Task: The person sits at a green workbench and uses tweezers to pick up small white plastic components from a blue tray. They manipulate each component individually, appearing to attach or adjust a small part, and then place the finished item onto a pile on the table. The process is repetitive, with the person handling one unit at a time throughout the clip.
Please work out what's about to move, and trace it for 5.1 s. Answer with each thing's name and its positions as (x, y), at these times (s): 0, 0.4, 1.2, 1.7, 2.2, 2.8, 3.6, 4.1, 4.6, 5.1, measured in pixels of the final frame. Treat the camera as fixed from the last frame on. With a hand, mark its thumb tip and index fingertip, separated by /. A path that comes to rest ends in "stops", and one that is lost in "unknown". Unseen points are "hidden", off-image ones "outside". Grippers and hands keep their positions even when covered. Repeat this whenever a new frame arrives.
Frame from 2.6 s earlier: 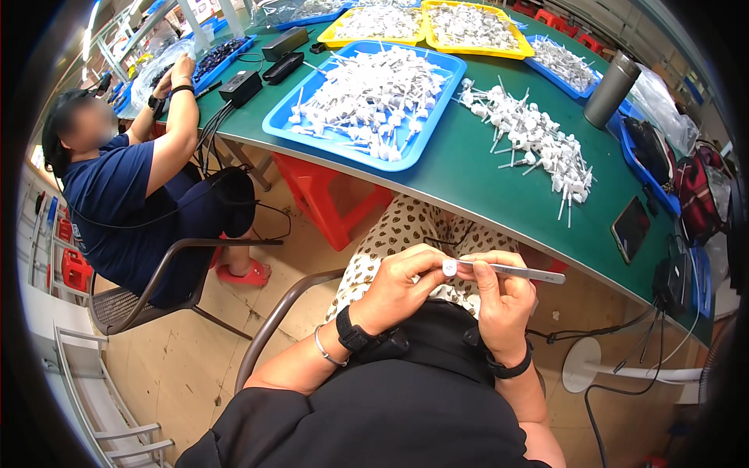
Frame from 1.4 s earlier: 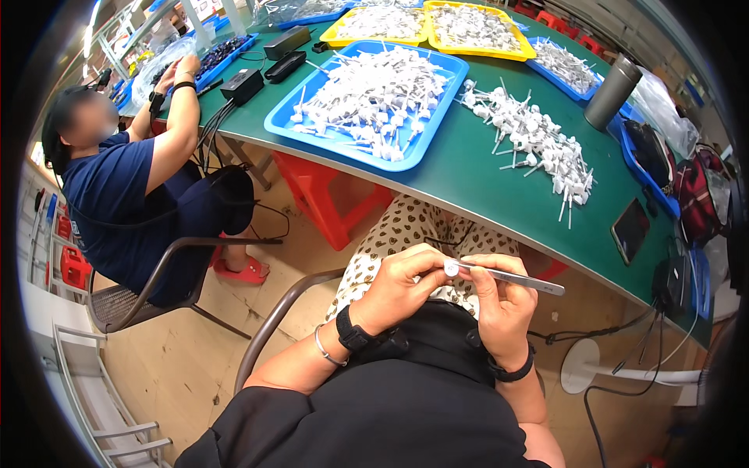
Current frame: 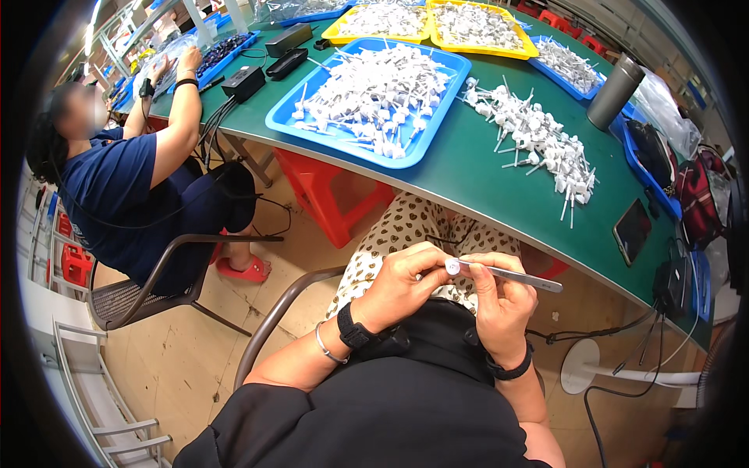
metal tweezers: (511, 275) (515, 275) (533, 274) (525, 269) (514, 275) (508, 278) (585, 263) (595, 264) (587, 259) (583, 260)
left hand: (454, 269)/(454, 266) (452, 270)/(454, 265) (451, 268)/(457, 264) (451, 266)/(456, 262) (450, 269)/(456, 262) (451, 269)/(455, 263) (433, 103)/(431, 75) (516, 145)/(498, 136) (500, 128)/(488, 123) (526, 189)/(521, 195)
right hand: (472, 266)/(473, 259) (481, 266)/(480, 259) (497, 266)/(498, 258) (492, 263)/(492, 254) (477, 267)/(477, 260) (469, 268)/(472, 261) (570, 253)/(569, 240) (578, 252)/(575, 241) (571, 248)/(566, 239) (570, 246)/(563, 233)

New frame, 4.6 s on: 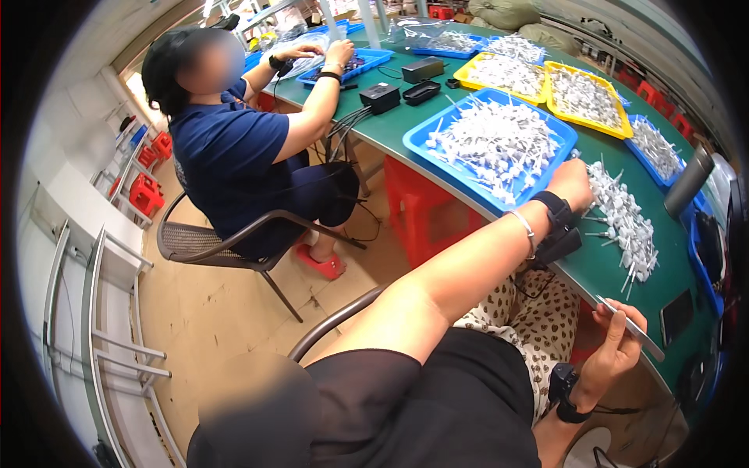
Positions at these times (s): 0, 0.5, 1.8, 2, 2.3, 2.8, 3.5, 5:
metal tweezers: (631, 326) (628, 326) (579, 327) stops
white plastic pump component: hidden (602, 244) (533, 305) (532, 305) (531, 305) (531, 306) (531, 313) (531, 306)
left hand: (590, 201)/(581, 193) (599, 256)/(594, 261) (526, 309)/(535, 300) stops
right hand: (621, 314)/(619, 306) (620, 312)/(618, 300) (551, 310)/(556, 304) stops

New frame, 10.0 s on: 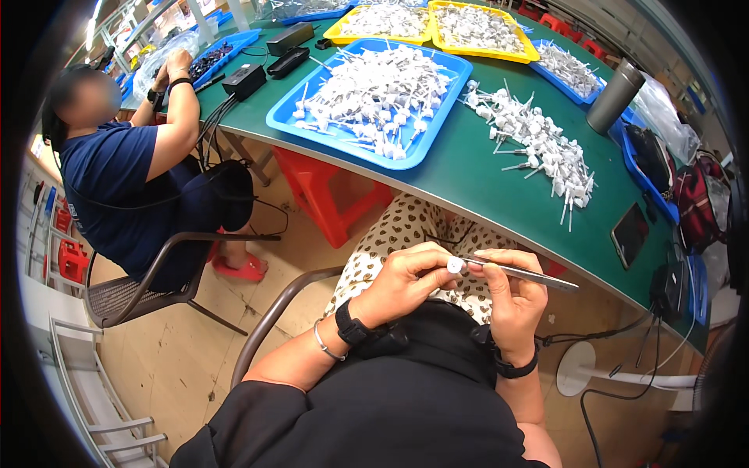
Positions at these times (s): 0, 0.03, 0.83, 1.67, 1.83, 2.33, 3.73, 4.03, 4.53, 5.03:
metal tweezers: (521, 273) (520, 272) (522, 267) (587, 247) (595, 234) (575, 221) (583, 195) (577, 240) (562, 273) (542, 272)
white plastic pump component: hidden hidden hidden hidden hidden hidden (516, 199) (509, 233) (496, 259) (482, 258)
left hand: (452, 272)/(460, 268) (452, 272)/(460, 268) (451, 271)/(456, 261) (485, 145)/(492, 139) (501, 147)/(504, 140) (499, 164)/(506, 140) (510, 216)/(519, 197) (505, 236)/(514, 226) (495, 269)/(504, 263) (479, 267)/(490, 257)
right hand: (485, 265)/(488, 255) (484, 266)/(487, 255) (490, 261)/(495, 249) (572, 235)/(569, 223) (582, 224)/(575, 210) (552, 231)/(553, 207) (585, 190)/(577, 186) (574, 242)/(576, 232) (554, 273)/(552, 258) (508, 268)/(518, 252)

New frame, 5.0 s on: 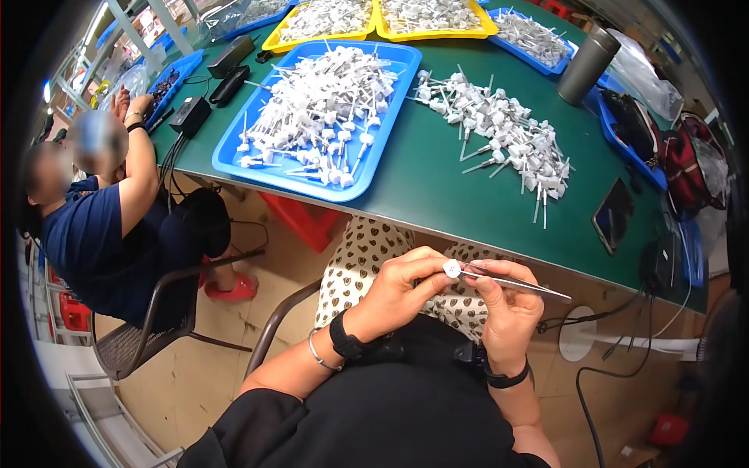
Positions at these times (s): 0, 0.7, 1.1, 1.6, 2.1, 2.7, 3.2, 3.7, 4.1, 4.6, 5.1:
metal tweezers: (515, 281) (509, 281) (506, 281) (505, 279) (505, 283) (507, 282) (505, 285) (499, 287) (506, 283) stops
right hand: (477, 280)/(487, 262) (470, 273)/(476, 263) (467, 275)/(471, 266) (466, 272)/(471, 264) (462, 275)/(466, 269) (464, 275)/(469, 270) (460, 276)/(465, 271) (458, 278)/(462, 274) (465, 277)/(472, 269) stops

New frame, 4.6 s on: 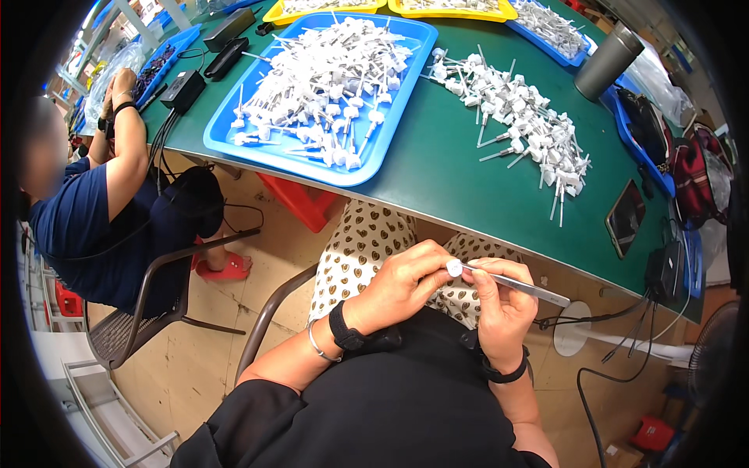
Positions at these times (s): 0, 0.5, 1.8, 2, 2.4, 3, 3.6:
metal tweezers: (516, 284) (516, 280) (516, 282) (516, 281) (513, 283) (533, 283) (549, 289)
right hand: (478, 274)/(482, 268) (477, 271)/(482, 264) (475, 273)/(480, 266) (476, 271)/(480, 264) (470, 272)/(474, 267) (498, 275)/(507, 263) (508, 279)/(521, 268)

